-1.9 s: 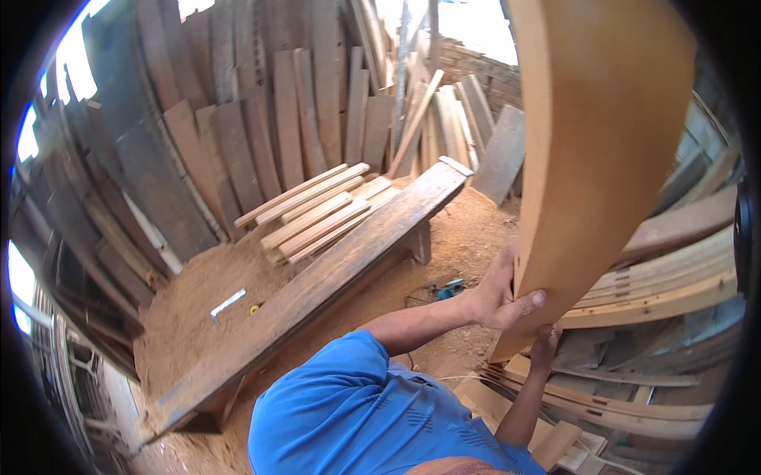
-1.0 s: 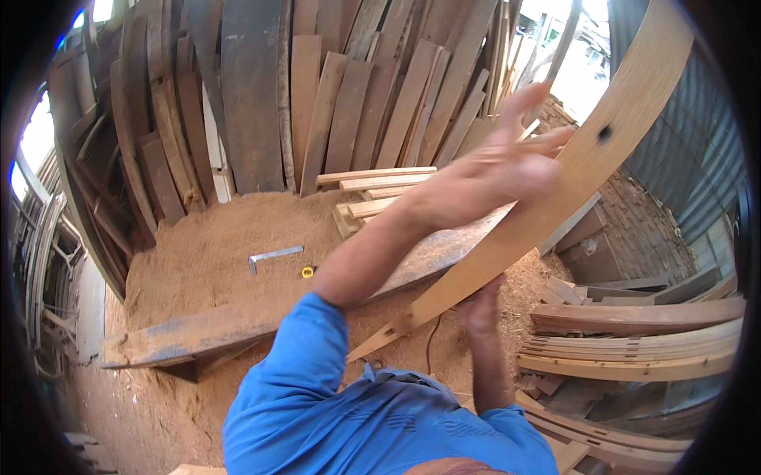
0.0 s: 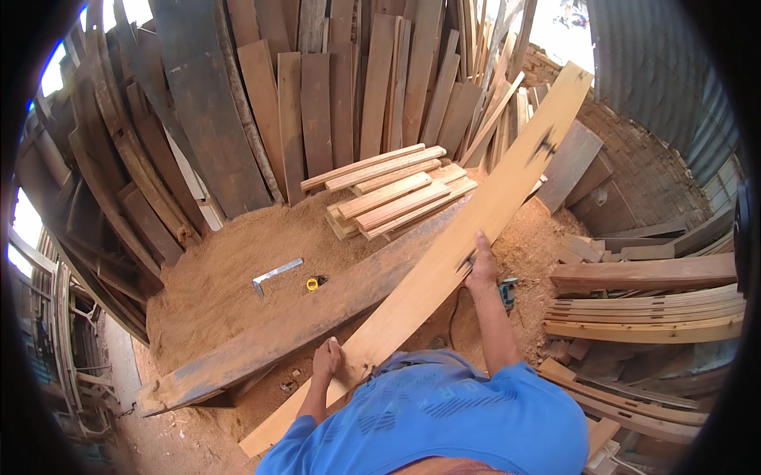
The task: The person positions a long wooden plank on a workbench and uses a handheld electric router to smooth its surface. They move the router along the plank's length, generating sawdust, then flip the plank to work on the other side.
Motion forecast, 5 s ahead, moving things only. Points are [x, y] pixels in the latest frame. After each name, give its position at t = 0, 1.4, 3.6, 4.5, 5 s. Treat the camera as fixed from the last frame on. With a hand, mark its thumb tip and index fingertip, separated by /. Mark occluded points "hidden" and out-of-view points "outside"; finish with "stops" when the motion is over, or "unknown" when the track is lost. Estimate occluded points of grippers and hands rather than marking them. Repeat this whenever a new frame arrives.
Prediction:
long pale wooden plank with dark knots: [442, 264] [318, 311] [365, 320] [463, 225] [463, 225]
left hand: [334, 338]/[336, 348] [325, 350]/[320, 325] [326, 348]/[333, 355] [183, 201]/[257, 208] [420, 206]/[434, 193]
right hand: [477, 233]/[469, 229] [432, 263]/[437, 271] [453, 269]/[457, 273] [448, 336]/[446, 343] [448, 326]/[444, 334]

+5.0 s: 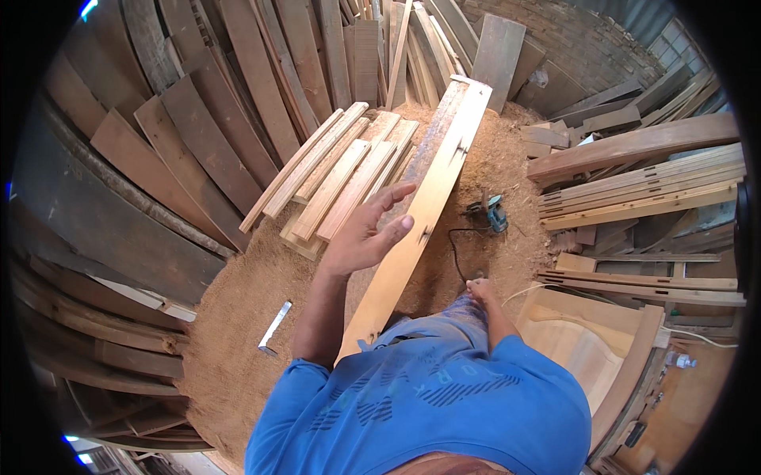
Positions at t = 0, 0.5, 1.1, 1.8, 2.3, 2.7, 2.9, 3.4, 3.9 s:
teal electric router with wooden guide fence: [492, 214] [492, 214] [495, 217] [502, 216] [499, 243] [473, 257] [462, 250] [494, 238] [529, 196]
left hand: [411, 229]/[412, 192] [457, 180]/[440, 153] [444, 186]/[433, 150] [447, 184]/[433, 150] [454, 189]/[448, 177] [451, 271]/[446, 261] [457, 241]/[440, 232] [490, 241]/[470, 223] unknown
right hand: [465, 282]/[464, 290] [494, 259]/[494, 267] [484, 239]/[491, 237] [497, 227]/[496, 234] [487, 255]/[485, 260] [485, 249]/[479, 256] [481, 223]/[476, 231] [506, 221]/[501, 226] [481, 213]/[484, 191]

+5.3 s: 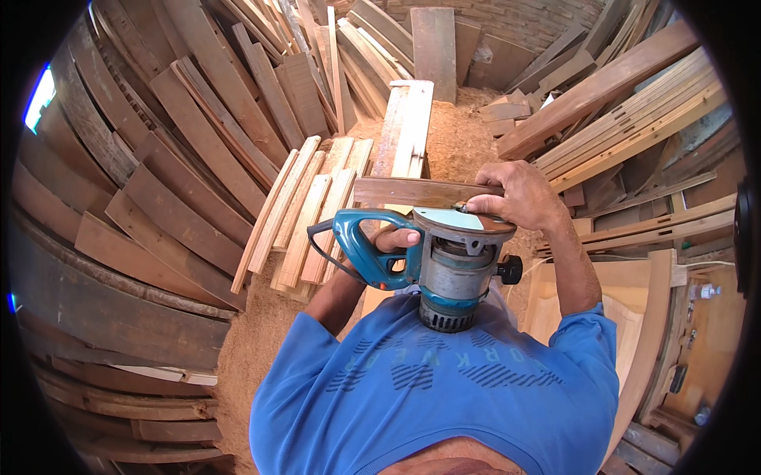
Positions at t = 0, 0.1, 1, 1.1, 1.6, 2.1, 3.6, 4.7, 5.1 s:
teal electric router with wooden guide fence: [446, 255] [448, 255] [448, 255] [448, 254] [447, 254] [451, 253] [454, 271] [451, 265] [449, 254]
right hand: [471, 208]/[485, 191] [475, 207]/[488, 190] [502, 274]/[505, 254] [501, 273]/[504, 252] [494, 264]/[495, 246] [494, 265]/[493, 237] [490, 224]/[477, 199] [504, 274]/[502, 256] [507, 271]/[505, 256]

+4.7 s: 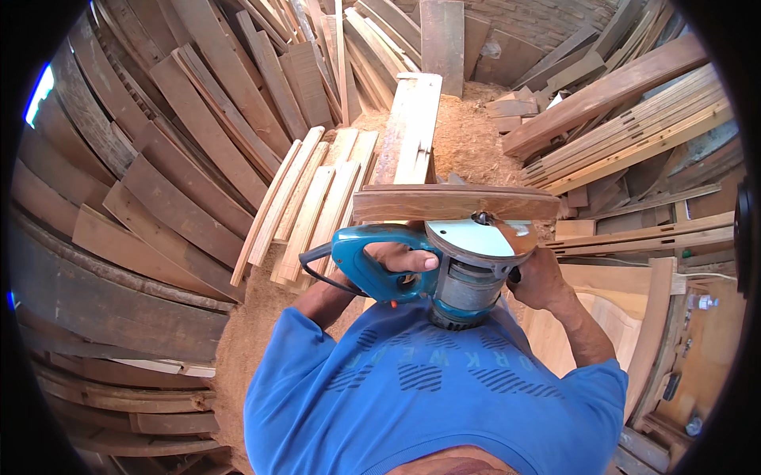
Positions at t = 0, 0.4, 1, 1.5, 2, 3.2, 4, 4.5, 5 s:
teal electric router with wooden guide fence: [458, 267] [456, 256] [454, 253] [460, 257] [465, 265] [502, 201] [490, 213] [475, 189] [507, 178]
left hand: [440, 265]/[448, 223] [436, 248]/[445, 213] [435, 240]/[443, 219] [446, 245]/[447, 214] [455, 267]/[466, 217] [493, 195]/[493, 203] [492, 234]/[488, 217] [482, 238]/[480, 231] [497, 224]/[493, 201]
right hand: [510, 277]/[508, 259] [513, 274]/[511, 259] [508, 268]/[506, 247] [506, 265]/[507, 244] [516, 279]/[508, 232] [503, 222]/[490, 219] [500, 224]/[489, 227] [481, 194]/[481, 195] [520, 176]/[520, 180]

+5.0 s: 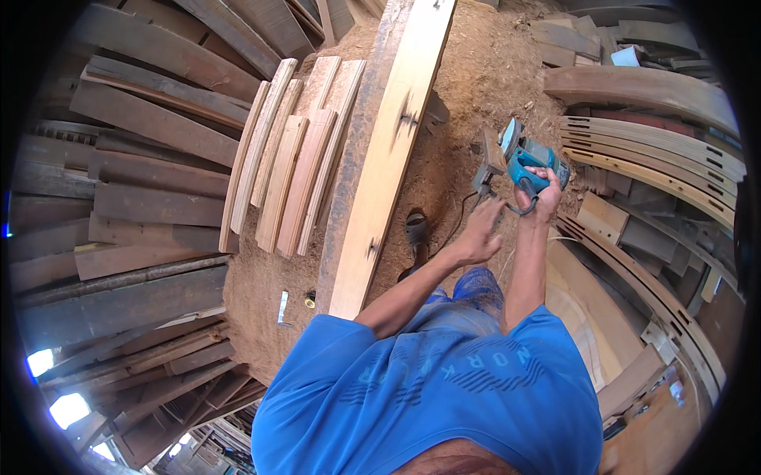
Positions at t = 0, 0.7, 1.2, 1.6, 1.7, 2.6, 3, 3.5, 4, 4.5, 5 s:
long pale wooden plank with dark knots: [376, 196] [376, 196] [376, 196] [389, 129] [401, 123] [412, 118] stops
teal electric router with wooden guide fence: [529, 164] [507, 171] [509, 164] [512, 118] [509, 91] [466, 29] [472, 11] outside outside [454, 96] [464, 42]
left hand: [495, 230]/[498, 199] [505, 246]/[507, 240] [441, 210]/[439, 188] [396, 133]/[374, 128] [398, 138]/[380, 133] [410, 139]/[397, 136] [410, 140]/[397, 136] [411, 143]/[397, 137] [410, 142]/[396, 137] [401, 139]/[395, 135] [403, 140]/[396, 136]
right hand: [548, 167]/[546, 175] [526, 180]/[525, 183] [509, 182]/[516, 173] [513, 155]/[519, 144] [508, 135]/[514, 122] [437, 81]/[449, 70] [448, 59]/[458, 48] [456, 29]/[466, 19] [460, 42]/[468, 32] [413, 150]/[426, 138] [431, 98]/[443, 87]

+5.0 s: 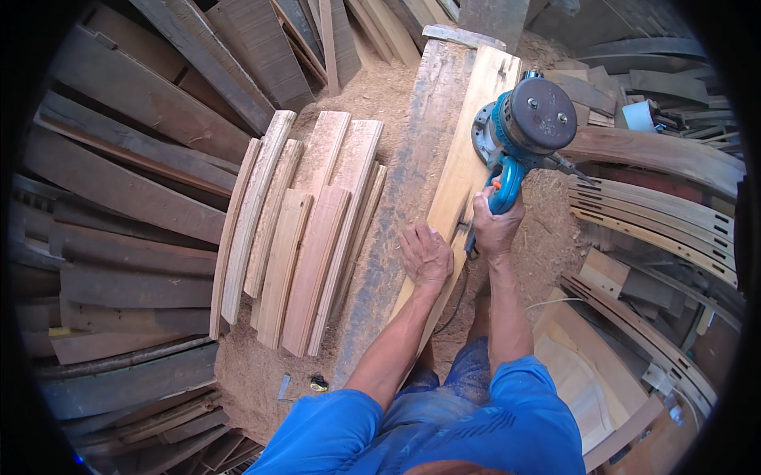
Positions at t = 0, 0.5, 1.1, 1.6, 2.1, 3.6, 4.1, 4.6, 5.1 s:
teal electric router with wooden guide fence: [524, 126] [535, 54] [526, 111] [466, 277] [500, 206] [439, 332] [465, 285] [496, 218] [528, 92]
left hand: [433, 233]/[425, 228] [433, 234]/[424, 228] [430, 226]/[419, 223] [406, 280]/[395, 265] [411, 283]/[401, 268] [389, 316]/[384, 299] [389, 326]/[383, 312] [395, 316]/[387, 300] [423, 251]/[411, 234]
right hand: [480, 193]/[494, 180] [508, 104]/[518, 92] [492, 175]/[502, 162] [424, 331]/[435, 322] [448, 271]/[462, 259] [401, 374]/[410, 368] [416, 336]/[427, 329] [448, 276]/[462, 265] [494, 148]/[505, 134]

